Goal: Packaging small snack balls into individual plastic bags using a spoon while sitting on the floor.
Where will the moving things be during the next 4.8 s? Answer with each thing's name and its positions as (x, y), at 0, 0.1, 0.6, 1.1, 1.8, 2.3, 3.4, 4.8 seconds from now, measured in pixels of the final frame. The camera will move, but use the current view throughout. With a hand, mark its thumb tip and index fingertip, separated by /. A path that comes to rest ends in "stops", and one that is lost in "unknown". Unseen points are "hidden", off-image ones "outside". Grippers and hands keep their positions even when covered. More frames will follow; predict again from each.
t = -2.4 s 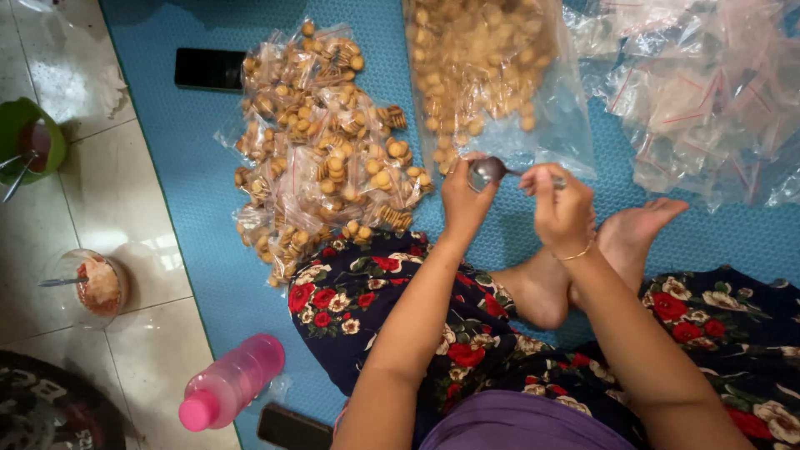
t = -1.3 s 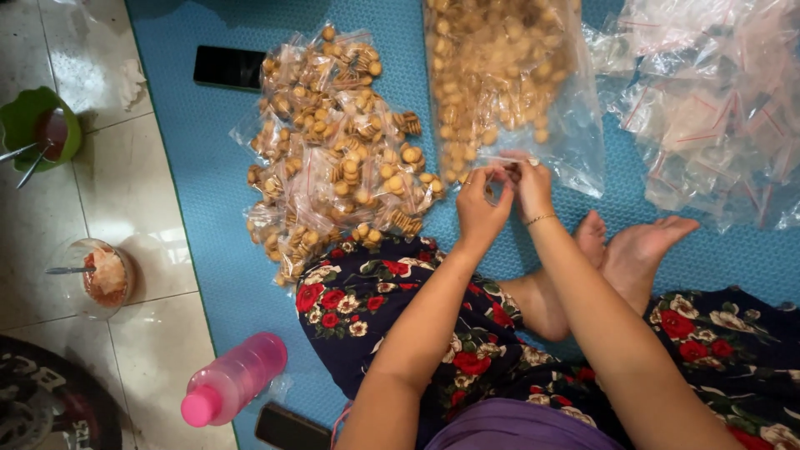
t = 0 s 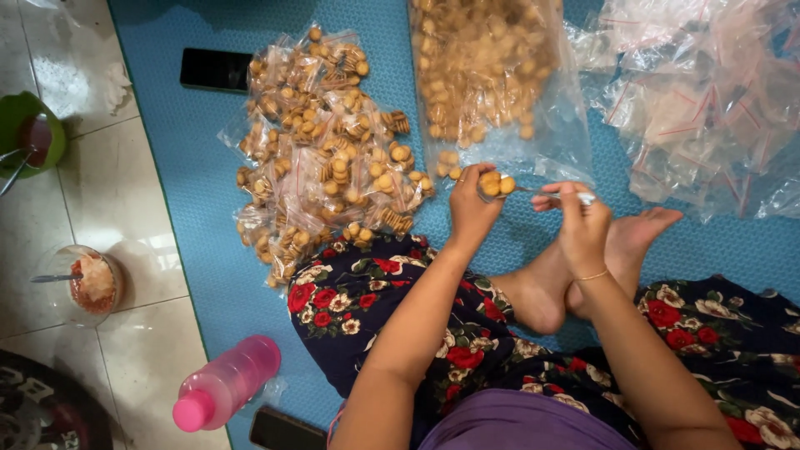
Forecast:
metal spoon: (535, 191) (527, 191) (553, 182) (511, 182) (502, 162) (517, 161) (501, 174) (477, 187)
small clear zip bag: (489, 188) (489, 186) (481, 189) (489, 188) (484, 187) (467, 182) (467, 176) (489, 195)
left hand: (505, 192)/(494, 171) (502, 192)/(494, 171) (493, 185)/(488, 173) (500, 182)/(497, 173) (496, 185)/(491, 172) (483, 181)/(472, 174) (488, 173)/(464, 157) (486, 173)/(491, 179)
right hand: (566, 183)/(544, 191) (551, 186)/(533, 192) (590, 177)/(568, 187) (510, 169)/(500, 176) (513, 155)/(501, 149) (548, 164)/(531, 158) (519, 188)/(507, 181) (493, 177)/(496, 175)

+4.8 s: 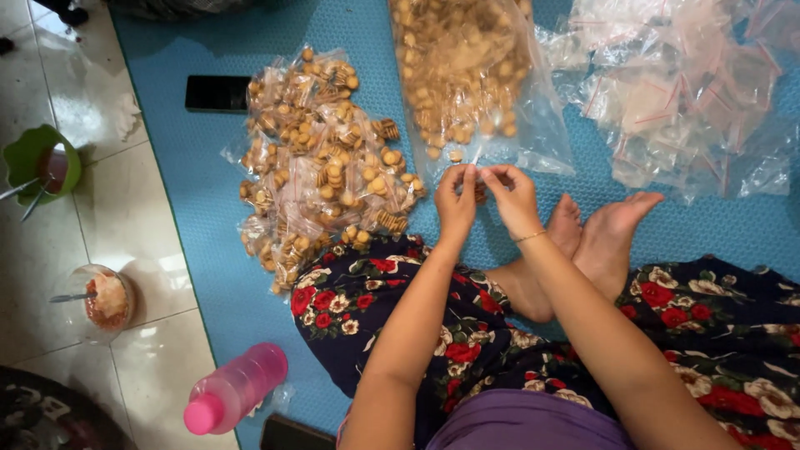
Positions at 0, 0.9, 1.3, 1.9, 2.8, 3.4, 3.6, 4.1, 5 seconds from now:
small clear zip bag: (476, 188) (334, 190) (275, 188) hidden hidden hidden hidden hidden hidden
left hand: (471, 166)/(477, 172) (322, 182)/(332, 182) (259, 188)/(254, 188) (239, 202)/(220, 206) (323, 205)/(298, 201) (334, 207)/(313, 198) (337, 205)/(318, 195) (392, 181)/(376, 164) (425, 172)/(433, 163)
right hand: (480, 171)/(483, 170) (484, 188)/(480, 189) (679, 161)/(675, 155) (724, 163)/(712, 144) (595, 118)/(606, 104) (654, 135)/(652, 121) (693, 125)/(688, 113) (641, 47)/(632, 43) (546, 96)/(546, 90)

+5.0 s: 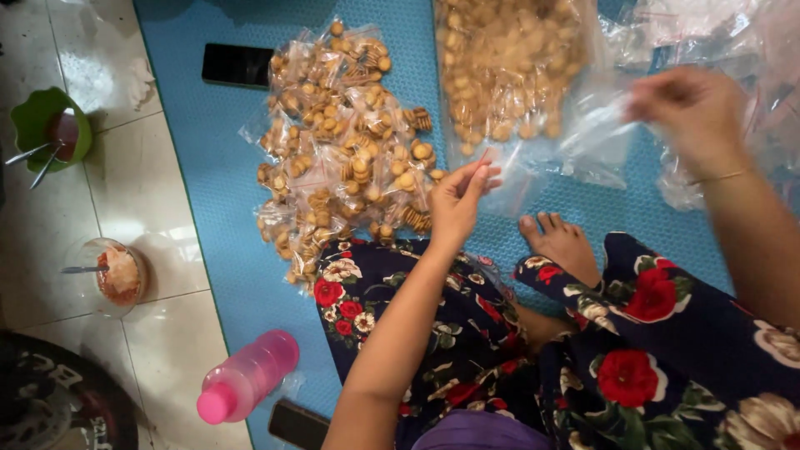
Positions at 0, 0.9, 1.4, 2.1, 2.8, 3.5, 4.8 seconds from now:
small clear zip bag: (506, 181) (496, 183) (497, 197) (503, 203) (524, 197) (526, 196) (522, 204)
crumpled empty clear plastic bag: (596, 121) (539, 192) (726, 123) hidden hidden hidden hidden
left hand: (484, 171)/(491, 161) (489, 174)/(503, 164) (511, 193)/(505, 192) (521, 200)/(512, 191) (522, 194)/(522, 188) (522, 193)/(527, 190) (521, 202)/(519, 187)
right hand: (630, 96)/(632, 89) (556, 201)/(540, 155) (742, 88)/(772, 64) (520, 206)/(521, 203) (535, 188)/(538, 185) (537, 185)/(540, 184) (527, 195)/(534, 190)

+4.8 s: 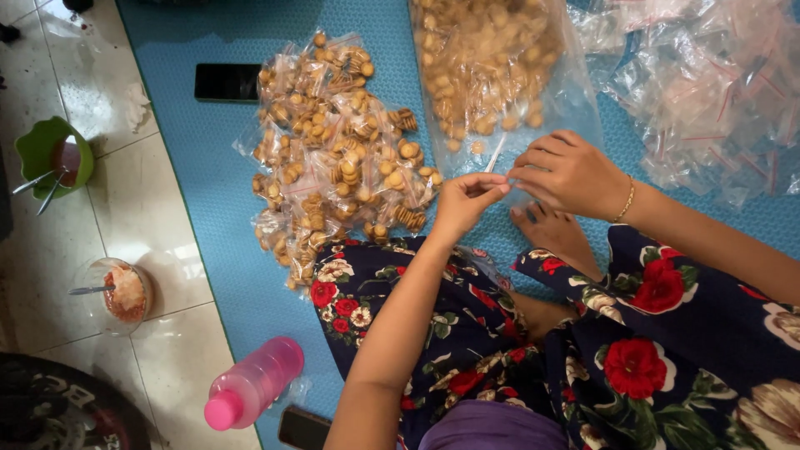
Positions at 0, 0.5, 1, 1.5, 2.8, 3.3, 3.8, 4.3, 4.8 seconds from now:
small clear zip bag: (511, 191) (513, 193) (514, 196) (512, 202) (502, 199) (497, 193) (502, 197) (492, 184) (481, 180)
left hand: (510, 190)/(508, 176) (513, 195)/(510, 178) (509, 184)/(510, 175) (509, 189)/(515, 181) (510, 199)/(509, 193) (496, 186)/(497, 182) (511, 229)/(519, 169) (508, 198)/(504, 178) (505, 184)/(487, 159)
right hand: (514, 180)/(520, 176) (516, 178)/(520, 175) (514, 175)/(521, 172) (515, 176)/(516, 174) (517, 186)/(519, 187) (510, 199)/(515, 195) (522, 214)/(508, 206) (538, 174)/(514, 168) (499, 182)/(491, 175)

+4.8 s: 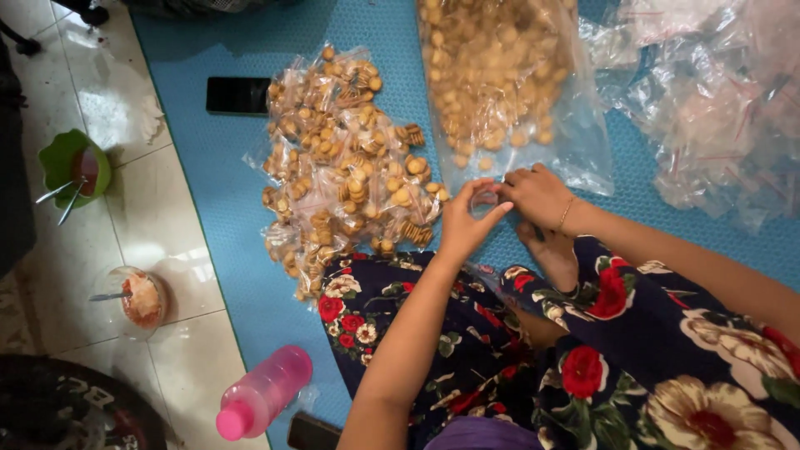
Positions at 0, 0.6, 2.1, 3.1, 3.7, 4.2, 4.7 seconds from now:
metal spoon: (510, 162) hidden (513, 173) (514, 176) (526, 176) (560, 176) (535, 195)
right hand: (506, 199)/(499, 191) (520, 209)/(513, 199) (527, 194)/(519, 183) (551, 176)/(531, 172) (569, 173)/(547, 172) (603, 162)/(581, 171) (558, 178)/(548, 189)

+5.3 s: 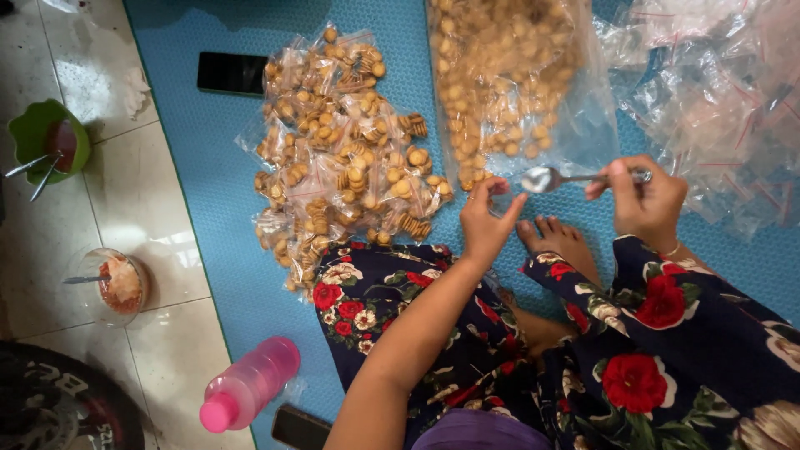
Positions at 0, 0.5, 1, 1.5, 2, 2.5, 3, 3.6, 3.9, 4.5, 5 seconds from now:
metal spoon: (580, 179) (533, 182) (514, 168) (531, 164) (561, 174) (549, 184) (535, 192) (568, 176) (536, 170) (518, 159) (533, 165)
right hand: (611, 161)/(599, 177) (537, 177)/(536, 176) (530, 162)/(518, 161) (561, 161)/(544, 159) (599, 162)/(580, 165) (571, 169)/(559, 179) (542, 196)/(540, 193) (564, 179)/(571, 182) (548, 172)/(546, 173) (531, 158)/(519, 154) (571, 167)/(550, 163)

